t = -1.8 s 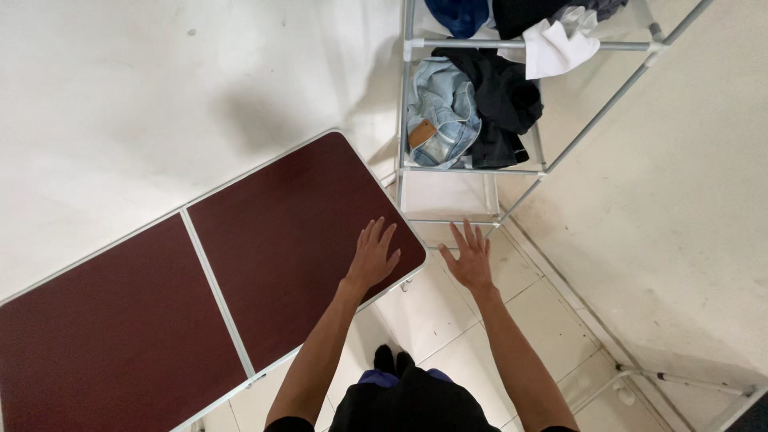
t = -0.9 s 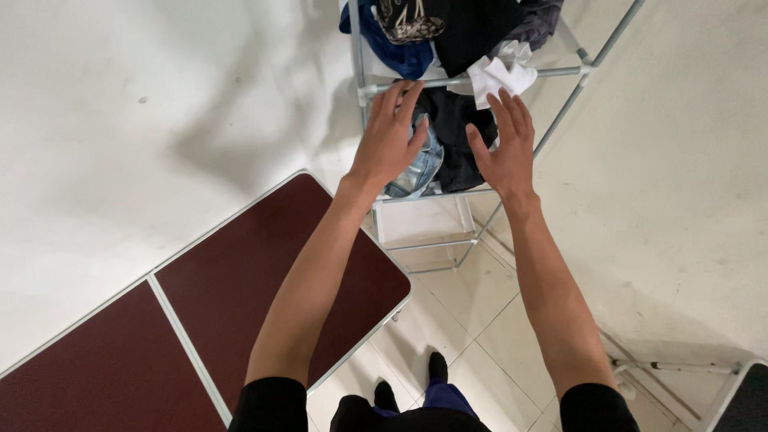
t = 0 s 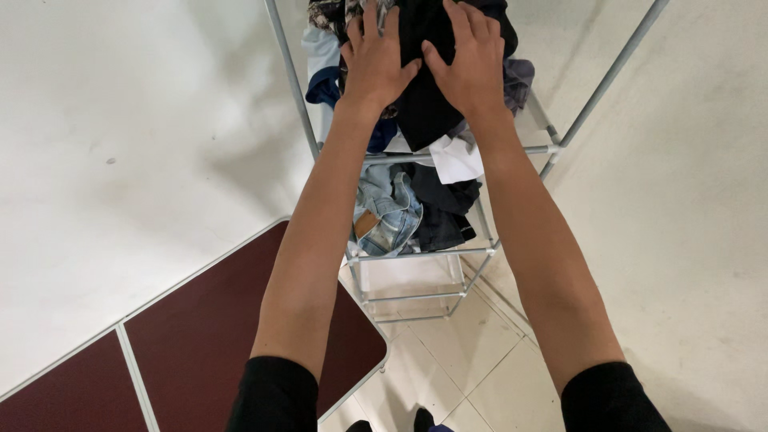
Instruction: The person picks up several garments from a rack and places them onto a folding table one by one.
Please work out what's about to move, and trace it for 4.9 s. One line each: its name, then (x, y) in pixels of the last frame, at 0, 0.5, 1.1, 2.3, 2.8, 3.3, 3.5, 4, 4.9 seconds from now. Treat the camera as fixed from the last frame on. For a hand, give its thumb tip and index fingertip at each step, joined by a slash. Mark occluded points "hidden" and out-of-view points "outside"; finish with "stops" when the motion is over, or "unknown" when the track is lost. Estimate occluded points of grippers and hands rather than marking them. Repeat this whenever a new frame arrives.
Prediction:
black and white patterned garment: (350, 17) (350, 17) outside (378, 17) (424, 36) (415, 56) (423, 60) (434, 79) (429, 86)
left hand: (415, 65)/(396, 9) (406, 76)/(384, 16) (397, 57)/(387, 38) (404, 117)/(372, 65) (407, 103)/(361, 46) (423, 120)/(384, 35) (425, 126)/(418, 59) (422, 152)/(419, 111) (412, 139)/(392, 107)
right hand: (427, 46)/(449, 1) (413, 59)/(428, 16) (415, 41)/(435, 2) (419, 39)/(434, 14) (455, 50)/outside (434, 94)/(441, 48) (431, 64)/(454, 44) (418, 87)/(455, 16) (445, 94)/(468, 53)

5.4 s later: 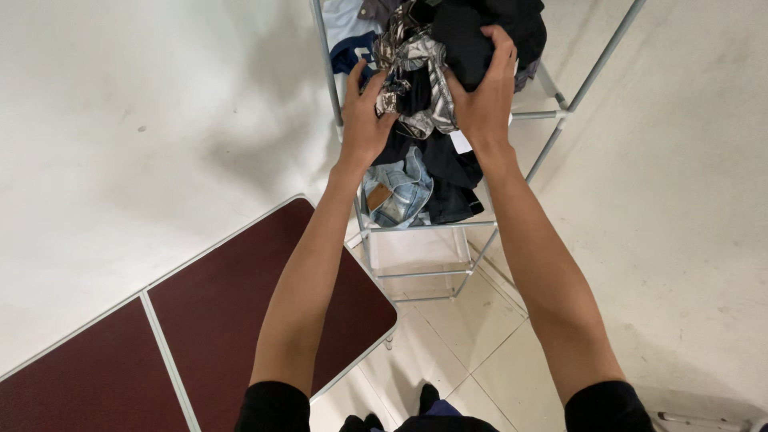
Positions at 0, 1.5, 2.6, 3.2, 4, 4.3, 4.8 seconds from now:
black and white patterned garment: (432, 70) (271, 286) (229, 326) (226, 327) (240, 302) stops
left hand: (396, 113)/(386, 72) (262, 321)/(253, 297) (231, 355)/(220, 337) (246, 335)/(229, 314) (343, 242)/(335, 223) (385, 200)/(385, 185) (426, 107)/(412, 73)
right hand: (447, 68)/(485, 28) (289, 293)/(299, 261) (261, 326)/(255, 289) (268, 312)/(266, 281) (345, 241)/(346, 215) (389, 208)/(389, 191) (478, 98)/(510, 53)

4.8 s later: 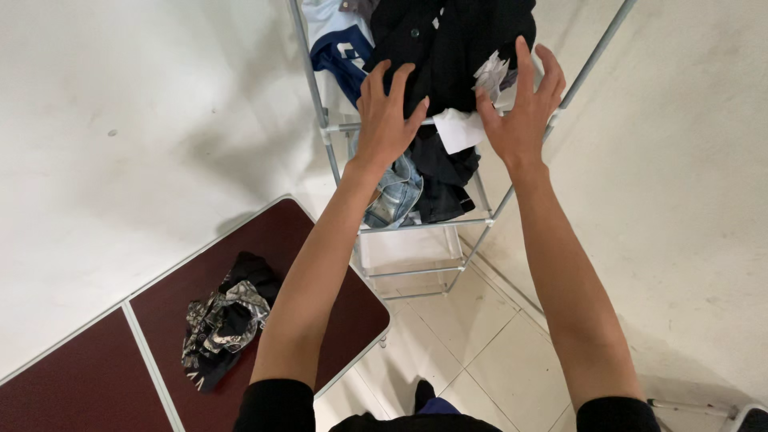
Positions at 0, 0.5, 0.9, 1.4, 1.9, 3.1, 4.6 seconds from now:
black buttoned garment: (450, 50) (449, 36) (441, 33) (442, 35) (452, 29) (446, 19) (311, 150)
left hand: (426, 103)/(411, 65) (442, 87)/(391, 25) (422, 98)/(386, 27) (420, 90)/(397, 35) (422, 77)/(402, 22) (419, 48)/outside (289, 207)/(258, 173)
right hand: (482, 93)/(519, 44) (460, 58)/outside (449, 68)/outside (463, 65)/(478, 9) (468, 58)/(489, 8) (474, 24)/outside (327, 195)/(326, 159)

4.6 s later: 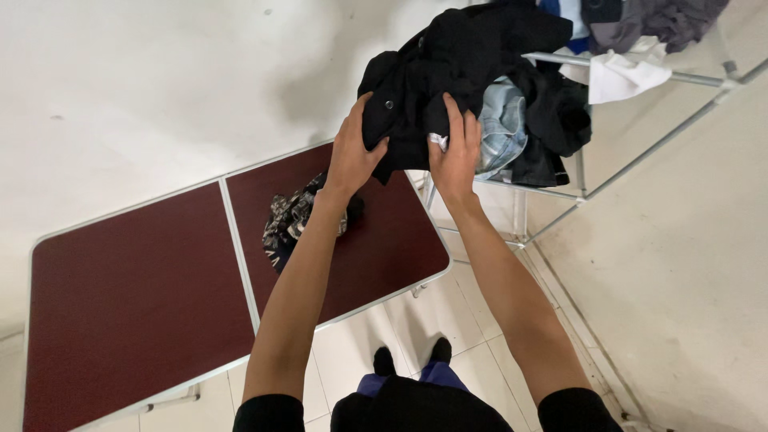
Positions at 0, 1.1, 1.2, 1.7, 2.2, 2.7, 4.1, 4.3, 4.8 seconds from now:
black buttoned garment: (438, 82) (279, 179) (279, 183) (283, 188) (286, 190) (332, 139) stops
left hand: (387, 141)/(368, 93) (286, 207)/(252, 179) (285, 210)/(254, 180) (296, 222)/(278, 202) (297, 217)/(278, 212) (320, 164)/(313, 154) outside outside outside
right hand: (431, 138)/(446, 97) (312, 188)/(310, 160) (312, 190)/(309, 165) (307, 202)/(305, 179) (308, 212)/(310, 186) (332, 183)/(342, 156) outside outside outside

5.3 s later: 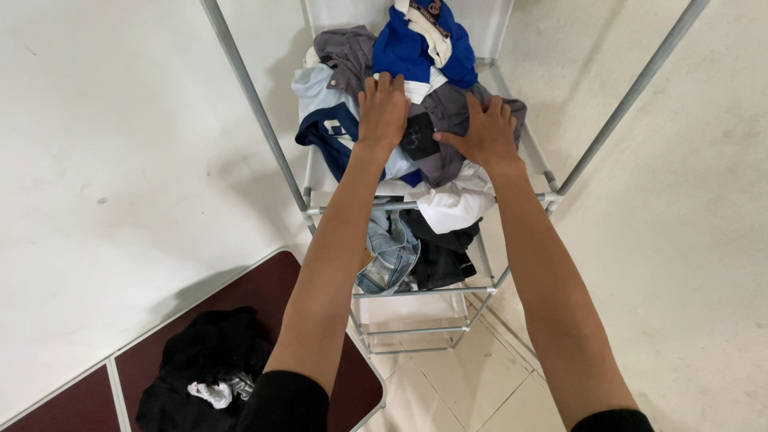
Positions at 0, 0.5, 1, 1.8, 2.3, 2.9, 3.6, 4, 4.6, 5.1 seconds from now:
blue shirt and gray garment bunch: (425, 67) (420, 63) (431, 70) (429, 90) (423, 88) (427, 93) (424, 108) (421, 112) (427, 110) (428, 100)
left hand: (407, 104)/(400, 77) (402, 105)/(394, 81) (398, 99)/(406, 85) (422, 156)/(409, 110) (402, 152)/(410, 136) (408, 164)/(414, 150) (411, 174)/(411, 150) (392, 83)/(361, 54) (399, 113)/(380, 81) (401, 104)/(385, 65)
right hand: (435, 142)/(471, 94) (442, 134)/(455, 108) (466, 126)/(470, 105) (448, 159)/(435, 103) (439, 151)/(452, 63) (446, 122)/(457, 97) (441, 149)/(461, 82) (424, 134)/(457, 71) (422, 164)/(441, 94) (435, 131)/(464, 68)

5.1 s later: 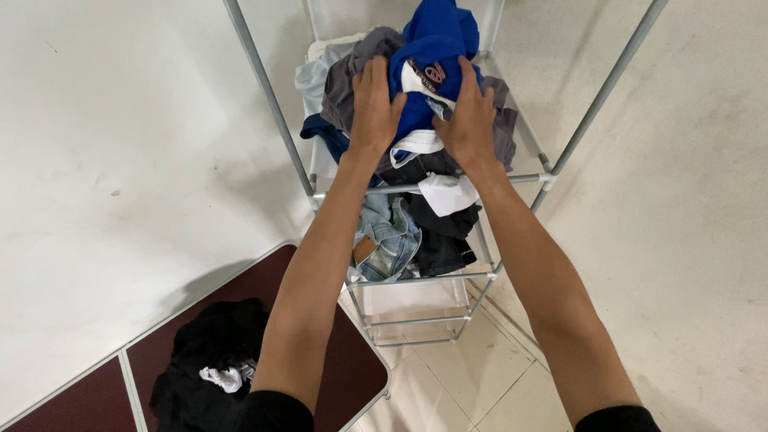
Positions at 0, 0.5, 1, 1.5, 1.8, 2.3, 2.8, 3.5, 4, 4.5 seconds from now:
blue shirt and gray garment bunch: (428, 91) (431, 99) (430, 104) (435, 96) (443, 84) (428, 110) (422, 144) (419, 168) (417, 183) (413, 186)
left hand: (403, 96)/(388, 59) (422, 82)/(398, 75) (411, 103)/(352, 84) (411, 98)/(386, 71) (420, 84)/(386, 41) (399, 111)/(363, 63) (399, 153)/(369, 149) (411, 181)/(376, 157) (390, 211)/(393, 179) (382, 214)/(380, 181)
right hand: (436, 121)/(461, 60) (445, 137)/(447, 94) (431, 148)/(447, 103) (451, 129)/(456, 90) (462, 113)/(469, 70) (442, 141)/(449, 100) (431, 190)/(447, 139) (423, 221)/(418, 177) (418, 246)/(422, 197) (422, 235)/(450, 173)

